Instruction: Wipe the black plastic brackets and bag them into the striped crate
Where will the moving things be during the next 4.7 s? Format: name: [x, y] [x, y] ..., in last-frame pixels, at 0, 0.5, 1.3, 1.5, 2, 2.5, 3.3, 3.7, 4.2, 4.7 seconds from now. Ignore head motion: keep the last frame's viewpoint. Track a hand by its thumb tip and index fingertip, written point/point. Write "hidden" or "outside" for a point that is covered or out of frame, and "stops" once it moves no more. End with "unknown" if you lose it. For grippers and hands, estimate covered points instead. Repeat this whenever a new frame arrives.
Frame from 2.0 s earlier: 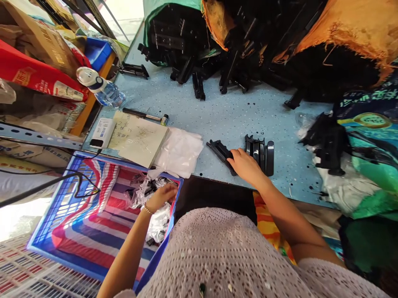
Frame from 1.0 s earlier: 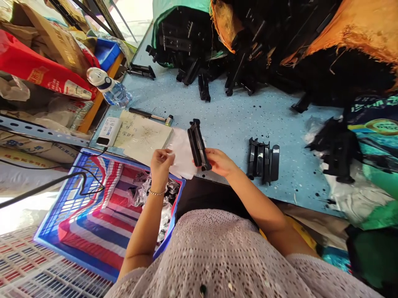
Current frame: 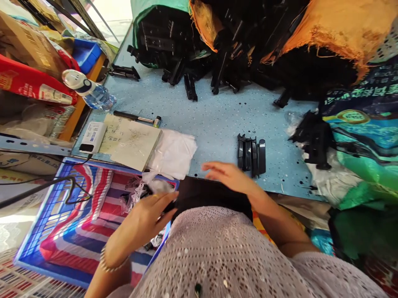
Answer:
pair of black plastic brackets: [245, 154] [231, 156] [184, 145] [191, 148] [186, 141] [191, 156] [156, 214] hidden hidden hidden
pair of black plastic brackets: [259, 156] [259, 156] [259, 156] [259, 156] [259, 156] [259, 156] [259, 156] [259, 156] [233, 145] [188, 156]
small clear plastic bag: [159, 192] [156, 224] hidden hidden hidden hidden hidden hidden hidden hidden
small clear plastic bag: hidden hidden [174, 158] [174, 155] [176, 158] [176, 154] [159, 209] hidden hidden hidden
left hand: [173, 204]/[181, 188] [174, 208]/[173, 205] [174, 155]/[170, 157] [167, 158]/[169, 157] [182, 156]/[174, 150] [163, 157]/[169, 140] [160, 210]/[169, 198] unknown
right hand: [210, 171]/[203, 167] [240, 161]/[241, 159] [188, 153]/[188, 154] [196, 156]/[195, 155] [191, 151]/[187, 152] [197, 163]/[195, 167] [222, 161]/[215, 157] [265, 154]/[250, 148] [233, 156]/[228, 154] [200, 168]/[195, 156]

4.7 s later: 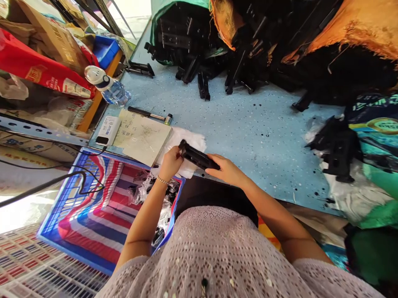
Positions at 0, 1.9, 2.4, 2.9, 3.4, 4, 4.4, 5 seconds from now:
pair of black plastic brackets: hidden hidden [223, 106] [240, 130] [240, 151] [261, 145] stops
small clear plastic bag: [186, 154] [167, 201] hidden hidden hidden hidden hidden hidden
left hand: [180, 157]/[185, 151] [184, 202]/[181, 204] [216, 126]/[201, 113] [223, 133]/[222, 133] [229, 150]/[223, 142] [231, 131]/[227, 127] [234, 138]/[229, 137] [225, 150]/[216, 142]
right hand: [208, 169]/[203, 157] [228, 113]/[230, 106] [217, 130]/[216, 131] [228, 137]/[227, 149] [256, 78]/[268, 71] [236, 155]/[238, 142] [235, 123]/[233, 133] [274, 104]/[275, 102]

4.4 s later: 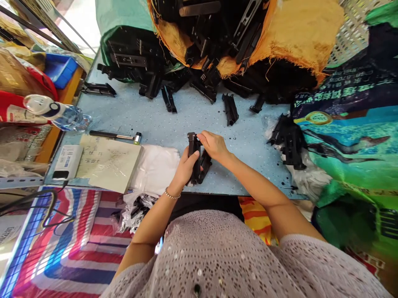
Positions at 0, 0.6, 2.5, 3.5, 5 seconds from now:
left hand: [199, 151]/[197, 149] [198, 160]/[190, 153] [191, 151]/[192, 143] [193, 170]/[183, 153] [184, 160]/[188, 157]
right hand: [199, 135]/[201, 143] [232, 111]/[234, 108] [208, 168]/[203, 156] [247, 100]/[244, 96] [221, 162]/[216, 157]

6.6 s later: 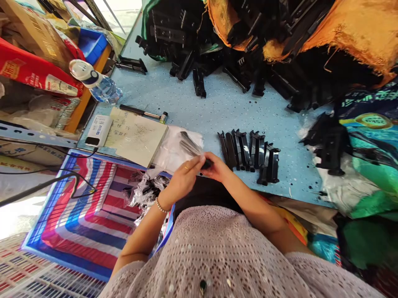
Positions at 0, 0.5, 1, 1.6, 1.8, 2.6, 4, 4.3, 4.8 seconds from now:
pair of black plastic brackets: [194, 151] [158, 205] hidden hidden hidden hidden hidden hidden hidden
pair of black plastic brackets: [228, 150] [228, 150] [216, 138] [197, 142] [198, 143] [197, 153] hidden hidden hidden
pair of black plastic brackets: [241, 149] [241, 149] [241, 149] [241, 149] [241, 149] [241, 149] [228, 150] [219, 144] [196, 136]
small clear plastic bag: [189, 147] [158, 208] hidden hidden hidden hidden hidden hidden hidden
small clear plastic bag: hidden hidden hidden [184, 157] [181, 153] [189, 149] [160, 211] hidden hidden
left hand: [188, 169]/[202, 155] [167, 206]/[172, 202] unknown
right hand: [200, 154]/[197, 158] [225, 151]/[212, 145] [223, 153]/[220, 144] [205, 149]/[196, 152] [199, 149]/[195, 152] [205, 170]/[203, 165] [239, 158]/[239, 157] [222, 155]/[217, 153] [197, 148]/[195, 148]

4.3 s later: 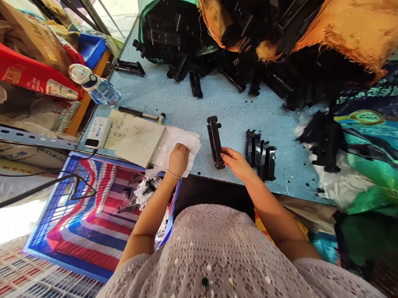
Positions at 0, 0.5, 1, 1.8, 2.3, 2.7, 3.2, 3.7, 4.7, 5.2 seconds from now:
pair of black plastic brackets: [267, 161] [267, 161] [267, 161] [267, 161] [267, 161] [267, 161] [267, 161] [267, 161] [267, 161] [259, 162]
pair of black plastic brackets: [215, 142] [192, 135] [187, 155] [163, 204] hidden hidden hidden hidden hidden hidden
pair of black plastic brackets: [253, 149] [253, 149] [253, 149] [253, 149] [234, 148] [220, 136] [195, 135] [190, 146] [154, 196] hidden
small clear plastic bag: [184, 148] [180, 151] [184, 149] [161, 205] [162, 207] hidden hidden hidden hidden hidden
small clear plastic bag: hidden hidden hidden hidden hidden [186, 148] [180, 149] [186, 144] [155, 199] hidden
left hand: [189, 150]/[188, 151] [173, 150]/[178, 148] [182, 166]/[195, 151] [164, 198]/[172, 194] [183, 199]/[182, 199] [189, 147]/[187, 150] [171, 150]/[178, 143] [195, 174]/[207, 158] [156, 201]/[159, 202] [181, 189]/[180, 191]
right hand: [218, 154]/[214, 152] [194, 147]/[193, 147] [194, 162]/[193, 165] [225, 161]/[222, 156] [242, 155]/[241, 153] [221, 148]/[219, 148] [199, 149]/[196, 151] [195, 161]/[196, 162] [268, 162]/[273, 157] [267, 170]/[267, 167]

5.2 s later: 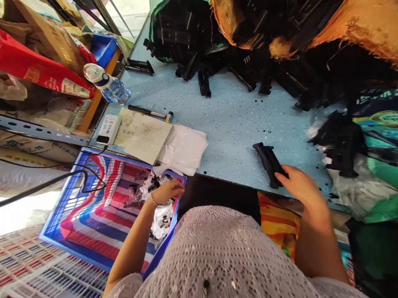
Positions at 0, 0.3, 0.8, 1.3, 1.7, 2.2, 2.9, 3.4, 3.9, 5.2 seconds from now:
pair of black plastic brackets: [269, 164] [244, 141] [209, 131] [206, 133] [208, 142] [200, 153] hidden hidden hidden hidden
black plastic bracket: [140, 67] [140, 67] [140, 67] [140, 67] [140, 67] [140, 67] [140, 67] [140, 67] [139, 57] [229, 146]
black plastic bracket: [204, 82] [204, 82] [204, 82] [204, 82] [204, 82] [204, 82] [204, 82] [204, 82] [205, 80] [229, 111]
small clear plastic bag: hidden [193, 147] [189, 149] [188, 150] [188, 149] [187, 149] [175, 174] [167, 190] hidden hidden
left hand: [187, 188]/[185, 190] [201, 148]/[200, 149] [190, 146]/[182, 143] [180, 149]/[186, 147] [179, 146]/[185, 140] [174, 152]/[177, 134] unknown
right hand: [275, 172]/[275, 169] [240, 156]/[236, 152] [203, 141]/[202, 143] [202, 143]/[199, 145] [209, 154]/[201, 158] [205, 160]/[199, 165] [208, 160]/[204, 159] [208, 118]/[206, 111] [205, 93]/[205, 80] [240, 141]/[235, 151]

